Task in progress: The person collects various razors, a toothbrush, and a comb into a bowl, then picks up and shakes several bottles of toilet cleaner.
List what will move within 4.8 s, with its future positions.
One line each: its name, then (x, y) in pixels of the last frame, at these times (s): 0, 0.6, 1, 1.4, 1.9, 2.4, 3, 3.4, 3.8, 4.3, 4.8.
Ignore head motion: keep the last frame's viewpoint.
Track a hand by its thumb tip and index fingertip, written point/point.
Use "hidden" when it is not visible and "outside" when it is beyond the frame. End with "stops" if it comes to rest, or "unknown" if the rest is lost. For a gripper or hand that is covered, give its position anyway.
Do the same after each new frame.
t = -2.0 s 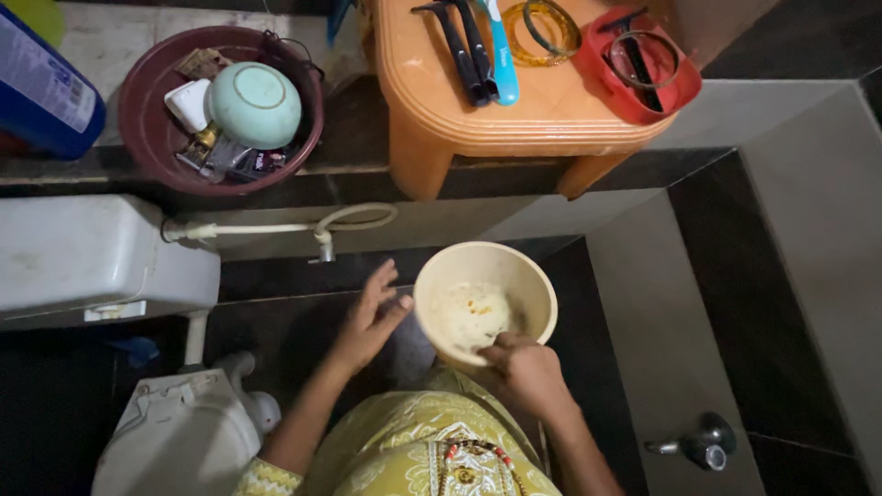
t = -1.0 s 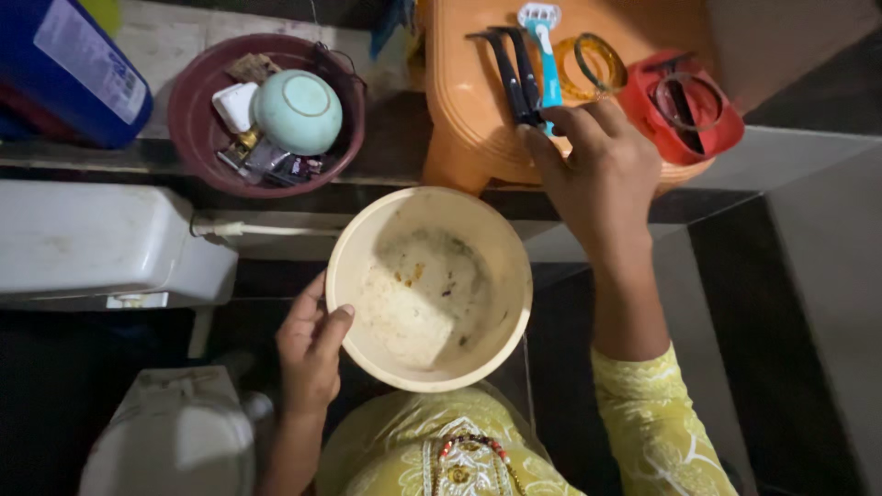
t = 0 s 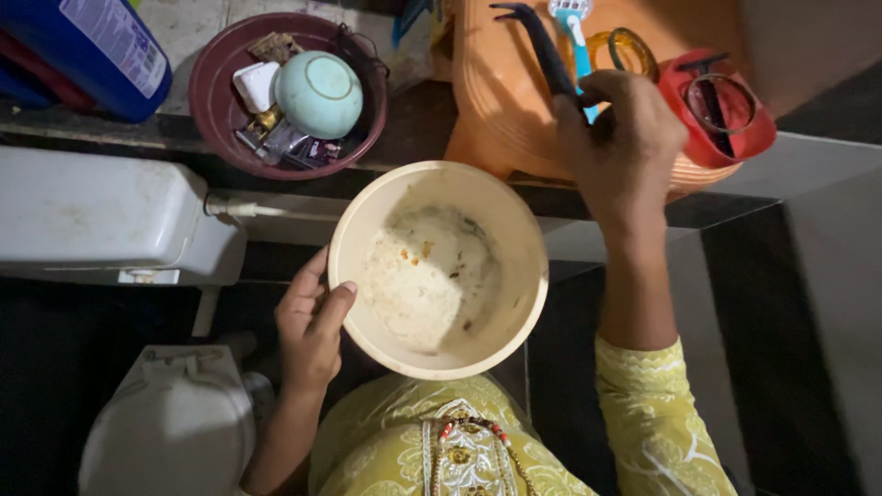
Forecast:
cream plastic tub: (438, 270) (443, 278) (448, 286) (453, 289) (448, 289) (464, 298) (440, 291) (481, 293) (513, 298) (516, 302) (499, 301)
black disposable razor: (547, 58) (442, 235) (440, 261) (455, 265) (452, 264) (454, 266) (461, 265) (508, 275) (549, 278) (556, 280) (535, 281)
black disposable razor: (566, 61) (566, 61) (566, 61) (527, 55) (504, 103) (460, 269) (433, 320) (471, 333) (506, 335) (516, 334) (513, 347)
turquoise and white razor: (580, 58) (580, 58) (580, 58) (580, 58) (580, 58) (580, 58) (580, 58) (580, 58) (596, 80) (578, 156) (538, 290)
left hand: (350, 286)/(339, 244) (366, 287)/(358, 245) (365, 291)/(361, 250) (371, 293)/(365, 251) (365, 293)/(361, 253) (382, 298)/(377, 256) (349, 285)/(342, 244) (444, 244)/(451, 203) (583, 112)/(608, 104) (533, 201)/(550, 177) (512, 307)/(549, 282)
right hand: (567, 105)/(588, 90) (492, 267)/(485, 247) (487, 267)/(479, 251) (553, 87)/(567, 78) (542, 143)/(559, 133) (480, 295)/(489, 287) (505, 382)/(506, 345) (534, 384)/(535, 363) (558, 389)/(569, 378) (560, 392)/(572, 380) (545, 393)/(556, 378)

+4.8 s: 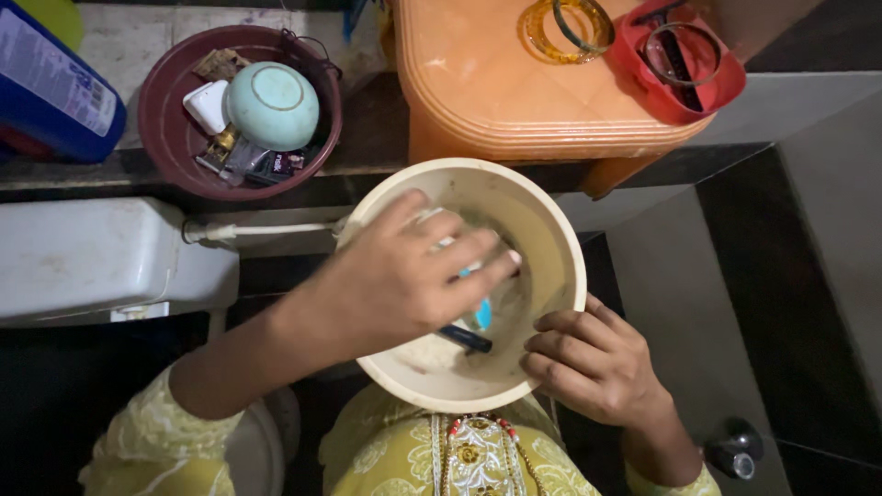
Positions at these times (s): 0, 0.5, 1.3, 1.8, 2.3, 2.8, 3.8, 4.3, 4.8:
cream plastic tub: (463, 285) (465, 272) (427, 247) (422, 242) (421, 244) (436, 252) (435, 247) (451, 253) (470, 265)
black disposable razor: (478, 263) (456, 269) (431, 251) (422, 248) (423, 248) (439, 256) (433, 250) (447, 256) (463, 267)
black disposable razor: (462, 336) (440, 315) (417, 300) (417, 297) (416, 299) (433, 305) (420, 294) (432, 300) (446, 310)
turquoise and white razor: (467, 276) (447, 262) (415, 253) (402, 248) (402, 249) (413, 255) (413, 248) (430, 252) (448, 261)
black razor with wide head: (674, 58) (674, 58) (674, 58) (674, 58) (674, 58) (674, 58) (674, 58) (674, 58) (656, 27)
thin metal bangle: (682, 54) (682, 54) (682, 54) (682, 54) (682, 54) (682, 54) (682, 54) (682, 54) (665, 30)
bunch of amber and dark bangles: (566, 28) (566, 28) (566, 28) (562, 3) (559, 7) (564, 12) (520, 152) (525, 30) (522, 57)
left hand: (467, 291)/(501, 259) (443, 413)/(461, 345) (421, 371)/(421, 350) (416, 368)/(406, 349) (420, 362)/(428, 339) (421, 367)/(447, 338) (412, 364)/(419, 346) (419, 369)/(428, 351) (431, 376)/(439, 361)
right hand: (523, 372)/(530, 356) (527, 365)/(539, 349) (607, 70)/(616, 32) (582, 42)/outside (574, 46)/(565, 19) (591, 47)/(599, 51) (559, 195)/(592, 196) (553, 54)/(559, 35) (658, 61)/(675, 28)

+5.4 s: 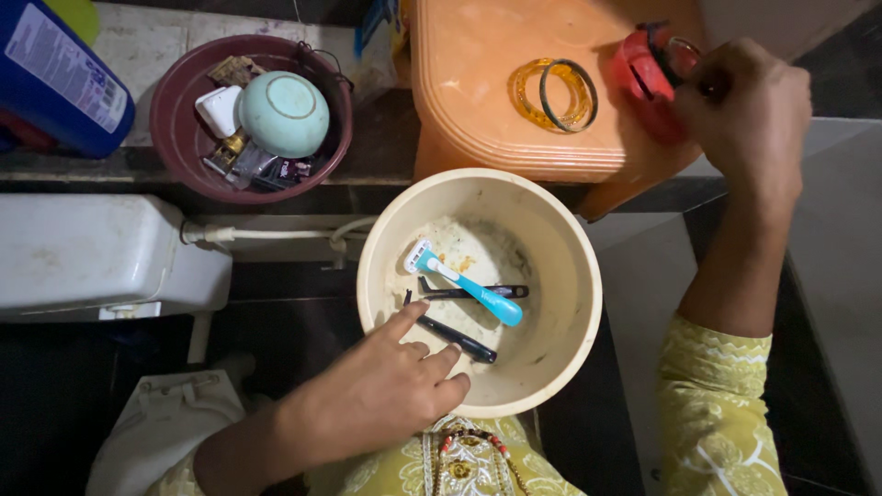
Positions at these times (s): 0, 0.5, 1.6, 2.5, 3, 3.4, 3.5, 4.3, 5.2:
cream plastic tub: (480, 292) (482, 297) (471, 302) (463, 300) (458, 298) (458, 298) (457, 300) (437, 294) (434, 292)
black disposable razor: (474, 292) (475, 297) (463, 305) (457, 304) (444, 305) (442, 307) (441, 307) (425, 304) (414, 301)
black disposable razor: (452, 335) (452, 339) (441, 344) (435, 341) (431, 341) (431, 342) (431, 342) (417, 339) (413, 334)
turquoise and white razor: (467, 284) (467, 287) (455, 296) (448, 295) (442, 296) (443, 297) (442, 298) (426, 295) (422, 293)
black razor with wide head: (666, 63) (624, 169) (472, 271) (464, 270) (455, 279) (455, 280) (454, 281) (438, 278) (431, 275)
thin metal bangle: (685, 59) hidden (510, 224) (489, 255) (471, 277) (470, 279) (469, 280) (450, 274) (444, 273)
bunch of amber and dark bangles: (554, 95) (554, 95) (554, 95) (554, 95) (554, 95) (547, 99) (549, 99) (556, 137) (441, 244)
left hand: (437, 397)/(450, 383) (436, 403)/(444, 390) (427, 408)/(436, 390) (424, 407)/(430, 391) (420, 403)/(428, 390) (418, 404)/(425, 393) (418, 405)/(426, 392) (411, 398)/(418, 385) (406, 394)/(411, 381)
right hand: (696, 93)/(701, 83) (658, 208)/(666, 193) (543, 235)/(546, 214) (510, 263)/(518, 251) (555, 203)/(564, 188) (571, 142)/(571, 115) (566, 140)/(566, 119) (559, 180)/(574, 170) (458, 279)/(465, 264)

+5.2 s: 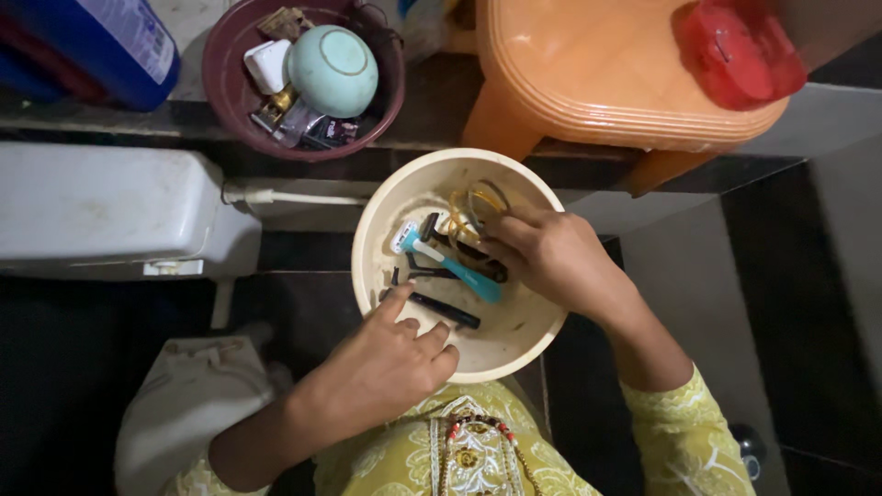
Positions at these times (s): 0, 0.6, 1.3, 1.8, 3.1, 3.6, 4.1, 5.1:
cream plastic tub: (462, 265) (464, 268) (467, 274) (453, 266) (449, 257) (449, 256) (432, 259) (440, 247)
black disposable razor: (441, 273) (442, 276) (437, 278) (434, 279) (437, 273) (433, 272) (417, 275) hidden
black disposable razor: (438, 306) (439, 307) (421, 303) (435, 308) (437, 304) (437, 304) (421, 306) (423, 297)
turquoise and white razor: (449, 265) (452, 268) (428, 262) (443, 268) (440, 261) (441, 263) (424, 262) hidden
black razor with wide head: (462, 247) (464, 251) (458, 253) (458, 252) (455, 247) (454, 247) (412, 239) hidden
bunch of amber and dark bangles: (477, 215) (462, 228) (448, 239) (440, 237) (435, 235) (440, 231) (403, 228) hidden
red plastic soap dish: (741, 52) (741, 52) (741, 52) (741, 52) (646, 121) (552, 197) (469, 229) (425, 252)
left hand: (431, 365)/(435, 352) (433, 365)/(435, 353) (431, 372)/(431, 369) (426, 365)/(432, 355) (435, 355)/(440, 348) (434, 354)/(442, 345) (416, 359)/(421, 353) (420, 340)/(427, 330)
right hand: (488, 253)/(496, 238) (485, 251)/(487, 233) (458, 328)/(436, 309) (766, 95)/(781, 75) (653, 185)/(657, 175) (584, 268)/(555, 243) (529, 288)/(500, 266) (488, 296)/(464, 280)

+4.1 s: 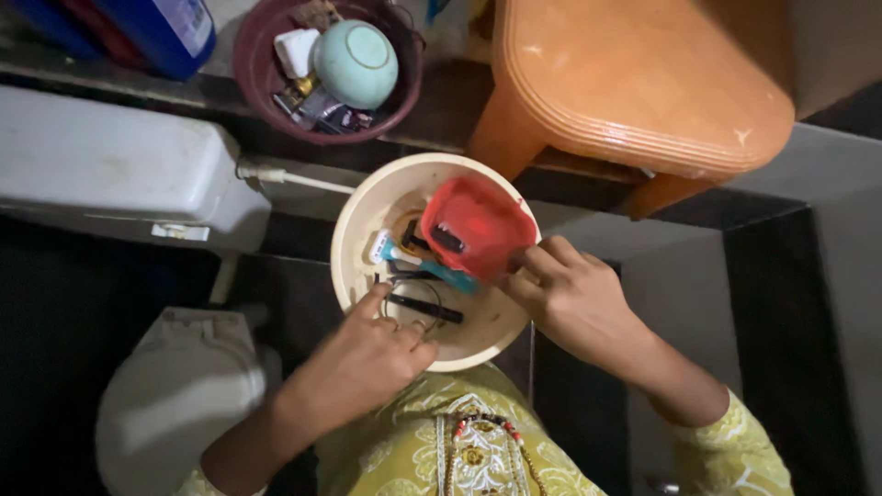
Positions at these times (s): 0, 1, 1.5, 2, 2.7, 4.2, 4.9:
cream plastic tub: (436, 262) (443, 252) (432, 249) (427, 250) (327, 257) (261, 225) outside
bunch of amber and dark bangles: (411, 229) hidden hidden (417, 210) (339, 229) (267, 189) outside
red plastic soap dish: (478, 227) (435, 245) (429, 226) (410, 249) (328, 274) (266, 248) outside
maroon basin of toiletries: (328, 63) (328, 63) (328, 63) (328, 63) (328, 63) (331, 3) (345, 51)
left hand: (411, 356)/(415, 352) (416, 338)/(423, 330) (407, 331)/(415, 326) (397, 336)/(407, 324) (316, 355)/(339, 322) (253, 340)/(271, 310) (310, 44)/(315, 17)
right hand: (525, 298)/(500, 274) (485, 302)/(464, 285) (480, 292)/(457, 270) (465, 296)/(447, 278) (456, 203)/(457, 166) (405, 90)/(398, 36) (427, 237)/(430, 191)

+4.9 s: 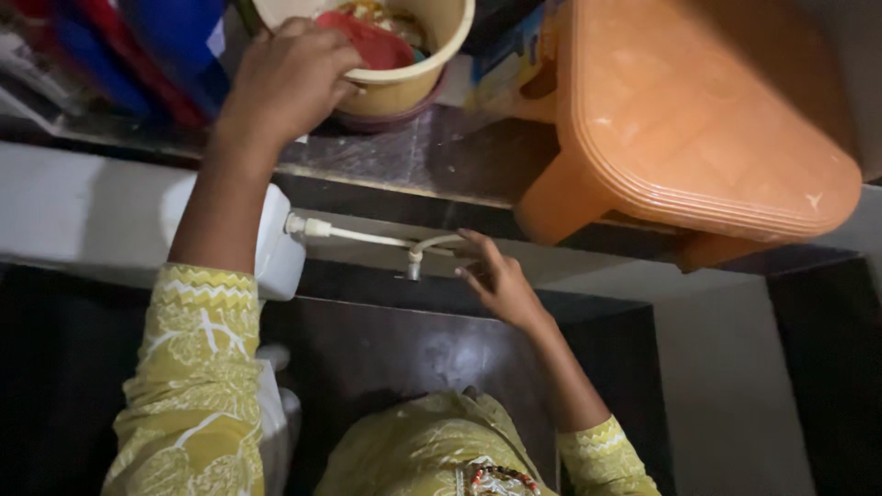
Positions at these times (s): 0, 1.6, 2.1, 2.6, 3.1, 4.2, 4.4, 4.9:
cream plastic tub: (369, 34) (345, 48) stops
red plastic soap dish: (367, 41) (351, 71) stops
blue toilet cleaner bottle with red cap: (186, 34) (213, 76) (214, 91) (322, 277) (473, 335) (560, 327) (641, 351) (591, 399)
left hand: (350, 93)/(356, 68) outside (180, 14)/outside (315, 269)/(204, 216) (507, 323)/(443, 226) (544, 391)/(510, 309) (592, 377)/(590, 334) (745, 394)/(764, 273)
right hand: (461, 275)/(464, 229) (412, 320)/(407, 284) (389, 326)/(378, 292) (401, 366)/(437, 271) (456, 382)/(476, 313) (606, 350)/(586, 282) (628, 422)/(641, 297) (705, 374)/(655, 265)

